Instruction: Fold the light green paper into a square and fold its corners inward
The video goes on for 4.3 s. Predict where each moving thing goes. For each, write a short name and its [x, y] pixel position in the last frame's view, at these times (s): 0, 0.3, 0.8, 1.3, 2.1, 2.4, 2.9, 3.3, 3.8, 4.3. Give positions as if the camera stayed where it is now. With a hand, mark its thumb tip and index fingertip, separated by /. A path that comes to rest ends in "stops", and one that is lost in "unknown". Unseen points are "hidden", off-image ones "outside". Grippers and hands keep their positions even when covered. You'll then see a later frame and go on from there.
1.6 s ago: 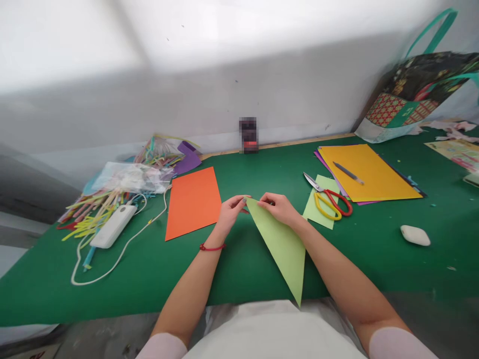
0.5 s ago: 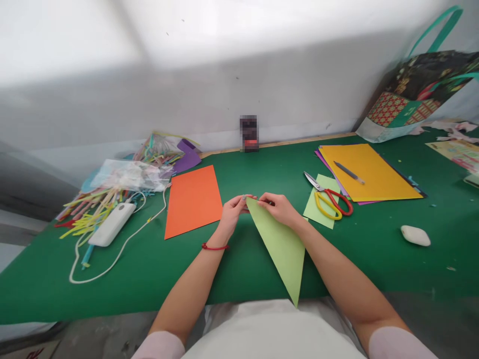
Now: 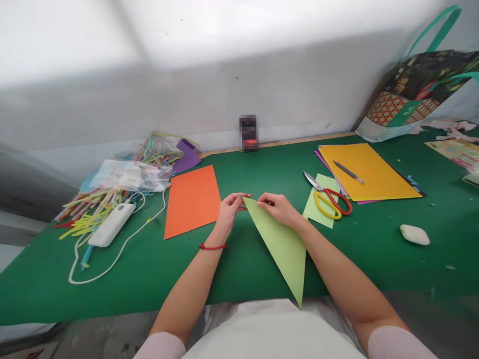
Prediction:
large light green paper square: [283, 244] [283, 244] [282, 243] [283, 244] [282, 247] [282, 247] [282, 247] [281, 247] [257, 194] [256, 189]
left hand: [244, 194]/[247, 197] [245, 194]/[245, 198] [243, 193]/[248, 198] [251, 198]/[252, 203] [252, 199]/[246, 209] [248, 197]/[243, 209] [247, 196]/[242, 208] [245, 195]/[245, 209] [210, 184]/[216, 200] [209, 182]/[218, 198]
right hand: [258, 203]/[259, 208] [258, 203]/[259, 208] [258, 203]/[260, 209] [259, 202]/[260, 208] [256, 204]/[260, 211] [256, 205]/[259, 211] [255, 206]/[260, 212] [255, 206]/[259, 212] [280, 178]/[279, 177] [273, 191]/[276, 193]

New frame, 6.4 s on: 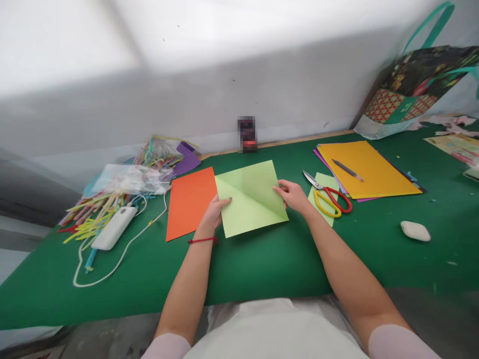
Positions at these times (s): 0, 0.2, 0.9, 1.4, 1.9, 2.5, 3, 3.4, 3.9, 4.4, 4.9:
large light green paper square: [251, 197] [252, 198] [258, 207] [259, 207] [256, 208] [259, 215] [259, 215] [258, 209] stops
left hand: [233, 200]/[232, 190] [232, 201]/[232, 188] [237, 206]/[234, 188] [258, 213]/[255, 198] [260, 215]/[259, 201] [253, 230]/[259, 219] [254, 238]/[264, 235] [255, 241]/[262, 237] [252, 227]/[251, 208] [263, 236]/[262, 221] [259, 233]/[263, 222]
right hand: [272, 188]/[274, 190] [274, 188]/[276, 189] [275, 188]/[274, 189] [278, 194]/[284, 173] [254, 204]/[254, 193] [260, 213]/[259, 200] [272, 208]/[260, 202] [283, 241]/[270, 237] [270, 216]/[276, 225] stops

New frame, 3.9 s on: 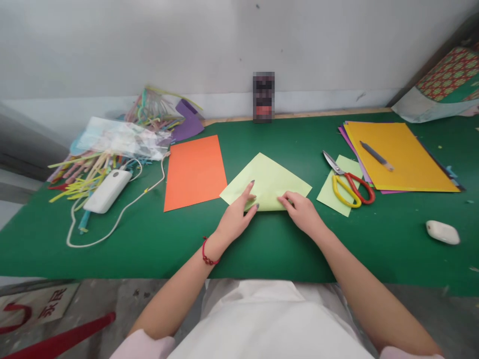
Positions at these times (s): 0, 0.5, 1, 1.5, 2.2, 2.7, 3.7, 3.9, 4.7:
left hand: [257, 206]/[257, 186] [266, 216]/[267, 201] [263, 213]/[268, 202] [266, 217]/[268, 202] [270, 223]/[270, 203] stops
right hand: [278, 197]/[283, 207] [275, 198]/[279, 207] [277, 198]/[280, 206] [278, 198]/[280, 207] [277, 199]/[278, 207] [277, 199]/[277, 206] [272, 209]/[279, 192] [277, 208]/[279, 192] [271, 210]/[279, 192]

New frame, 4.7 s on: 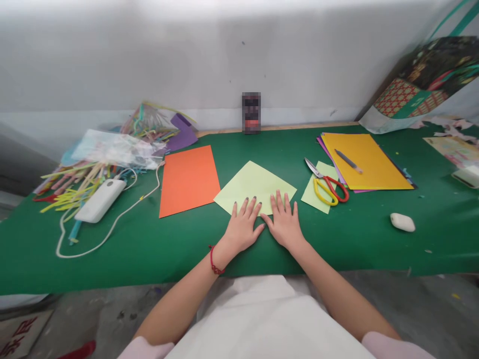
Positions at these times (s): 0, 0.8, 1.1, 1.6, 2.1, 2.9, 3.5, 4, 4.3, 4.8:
left hand: [263, 224]/[261, 204] [261, 222]/[261, 204] [261, 222]/[262, 204] [263, 222]/[261, 205] [263, 223]/[262, 204] [265, 224]/[261, 205] [264, 224]/[260, 204] [257, 209]/[253, 196] [258, 208]/[255, 194] [245, 213]/[244, 197]
right hand: [262, 212]/[269, 196] [259, 232]/[266, 208] [269, 220]/[265, 209] [263, 199]/[265, 204] [265, 198]/[270, 206] [264, 201]/[267, 204] [263, 200]/[265, 203] stops

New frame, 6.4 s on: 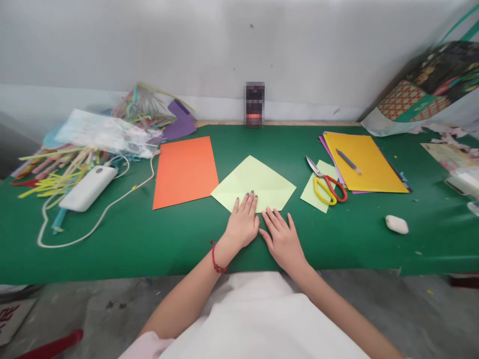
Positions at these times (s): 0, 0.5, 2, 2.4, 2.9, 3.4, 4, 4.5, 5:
large light green paper square: [253, 185] [252, 185] [255, 174] stops
right hand: [261, 229]/[259, 212] [263, 226]/[258, 214] [263, 209]/[264, 198] [261, 208]/[263, 197] [262, 207]/[261, 199] [264, 207]/[261, 199] [266, 208]/[263, 199] stops

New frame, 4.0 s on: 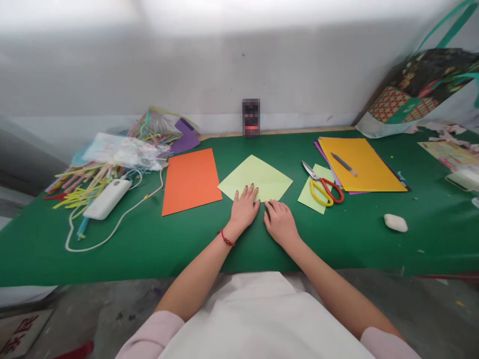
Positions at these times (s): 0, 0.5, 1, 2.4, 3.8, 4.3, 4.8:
large light green paper square: [254, 179] [254, 182] [254, 182] [254, 182] [254, 180] [265, 160] [248, 167]
left hand: [257, 200]/[258, 189] [260, 209]/[259, 195] [257, 215]/[253, 203] [259, 216]/[254, 203] [256, 201]/[260, 197] [240, 181]/[236, 171] [238, 177]/[237, 176]
right hand: [266, 212]/[263, 203] [267, 212]/[263, 204] [268, 212]/[263, 204] [262, 209]/[262, 201] [289, 176]/[296, 169] [290, 174]/[290, 174] [267, 179]/[263, 182]

